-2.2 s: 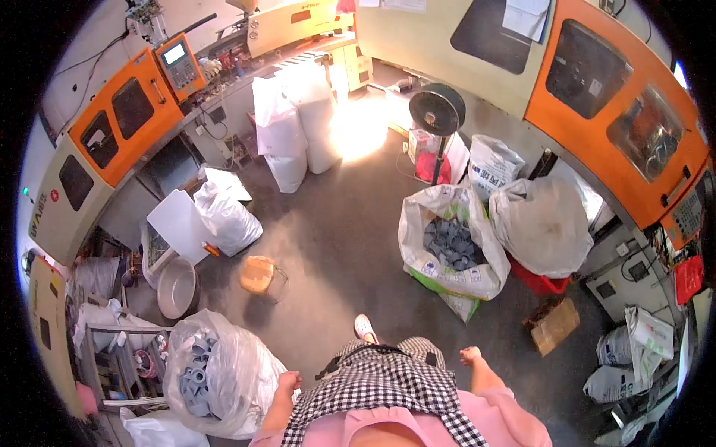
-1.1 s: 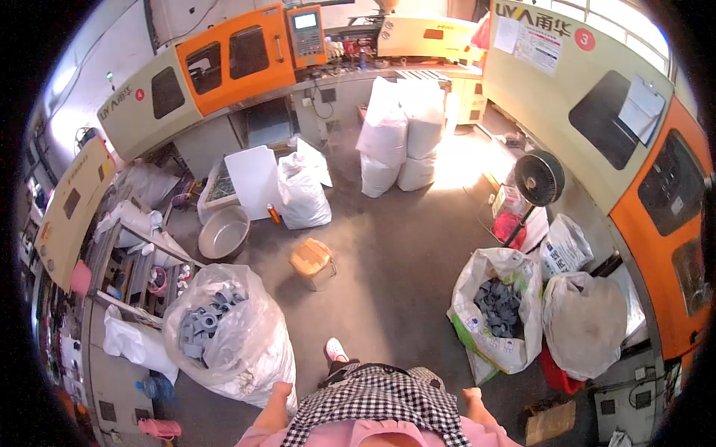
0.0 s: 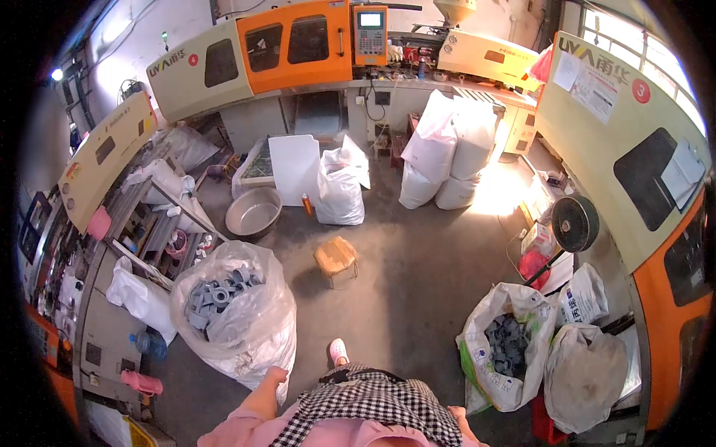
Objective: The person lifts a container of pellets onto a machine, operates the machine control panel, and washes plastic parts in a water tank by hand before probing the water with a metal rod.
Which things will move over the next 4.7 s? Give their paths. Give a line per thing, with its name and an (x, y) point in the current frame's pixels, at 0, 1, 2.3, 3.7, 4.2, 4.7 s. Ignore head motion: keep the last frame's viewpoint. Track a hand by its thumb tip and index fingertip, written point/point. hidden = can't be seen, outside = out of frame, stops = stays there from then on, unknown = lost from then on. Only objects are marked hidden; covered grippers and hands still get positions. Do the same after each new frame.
left hand: (284, 380)/(283, 376) (289, 383)/(288, 384) (276, 284)/(276, 281) (337, 192)/(337, 196) (335, 184)/(336, 188) (353, 152)/(359, 161)
right hand: (448, 406)/(447, 408) (443, 409)/(445, 411) (471, 349)/(478, 346) (425, 183)/(427, 186) (383, 153)/(385, 154) (363, 157)/(364, 159)

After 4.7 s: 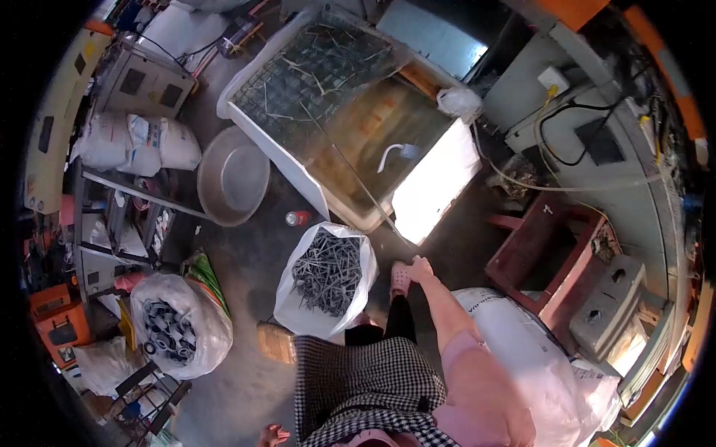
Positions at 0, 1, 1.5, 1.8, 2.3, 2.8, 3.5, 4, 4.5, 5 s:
long metal rod: (361, 184) (348, 202) (332, 336) (322, 358) (347, 302) (355, 293) (370, 190) (393, 126) (399, 130) (394, 126)
gray plastic fitting with curved sprue: (405, 151) (405, 151) (405, 151) (405, 151) (399, 150) (393, 140) (384, 125) (375, 121) (370, 113) (368, 107)
left hand: (271, 424)/(279, 424) (274, 408)/(279, 407) (254, 393)/(257, 393) (251, 396)/(254, 395) (251, 393)/(254, 391) (252, 389)/(254, 388) (273, 387)/(276, 386) (291, 378)/(294, 378) stops
right hand: (408, 268)/(414, 262) (401, 276)/(403, 273) (380, 352)/(377, 353) (357, 347)/(357, 357) (371, 319)/(367, 323) (388, 309)/(388, 313) (413, 235)/(411, 241) (440, 207)/(442, 200) (442, 208)/(446, 201) (445, 210)/(447, 204)

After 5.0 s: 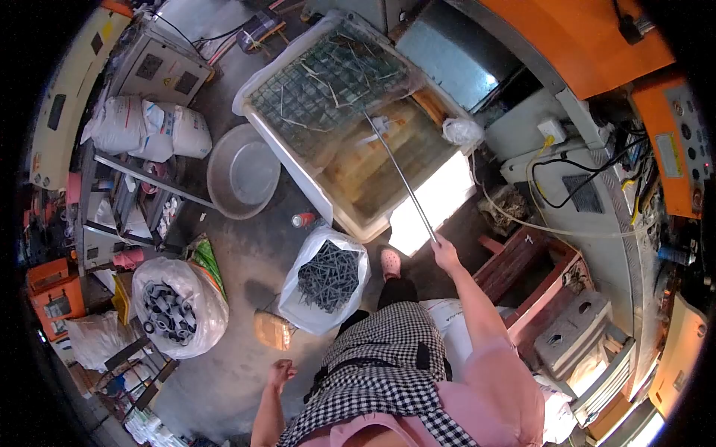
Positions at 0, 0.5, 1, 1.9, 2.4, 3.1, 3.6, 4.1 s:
long metal rod: (402, 177) (396, 170) (382, 159) (378, 148) (414, 178) (413, 171) (385, 151) (388, 160)
left hand: (290, 362)/(291, 362) (291, 356)/(292, 356) (301, 359)/(302, 359) (304, 353)/(304, 353) stops
right hand: (434, 242)/(436, 235) (424, 227)/(426, 221) (408, 204)/(411, 199) (398, 184)/(400, 179) (453, 250)/(456, 240) (446, 231)/(450, 223) (408, 196)/(412, 191) (416, 214)/(418, 207)

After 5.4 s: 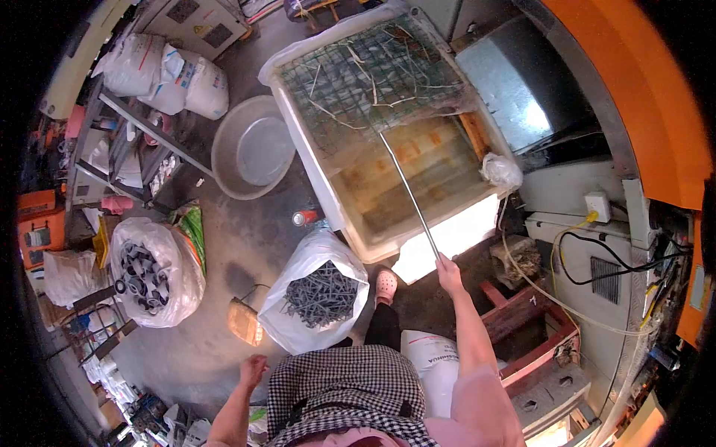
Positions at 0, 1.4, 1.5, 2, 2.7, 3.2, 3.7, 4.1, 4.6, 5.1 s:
long metal rod: (407, 188) (394, 160) (395, 162) (433, 186) (424, 151) (427, 178) (413, 164) (406, 182) (401, 178) (392, 171)
right hand: (437, 260)/(441, 252) (404, 205)/(408, 201) (407, 209)/(410, 203) (444, 263)/(448, 254) (428, 194)/(428, 193) (441, 245)/(445, 240) (426, 216)/(427, 212) (427, 243)/(431, 237) (418, 237)/(421, 231) (410, 220)/(412, 216)

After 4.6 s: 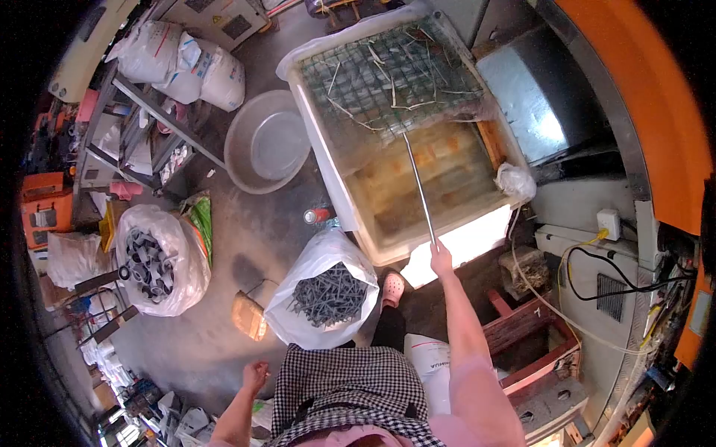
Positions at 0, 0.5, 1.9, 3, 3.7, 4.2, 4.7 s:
long metal rod: (418, 183) (410, 175) (378, 304) (353, 348) (342, 337) (331, 342) (327, 343)
left hand: (266, 366)/(268, 366) (267, 368)/(268, 368) (238, 372)/(241, 370) (239, 385)/(241, 384) stops
right hand: (431, 244)/(435, 238) (425, 226)/(427, 222) (395, 336)/(396, 341) (372, 365)/(377, 354) (353, 338)/(360, 332) (343, 347)/(349, 341) (337, 347)/(343, 341)

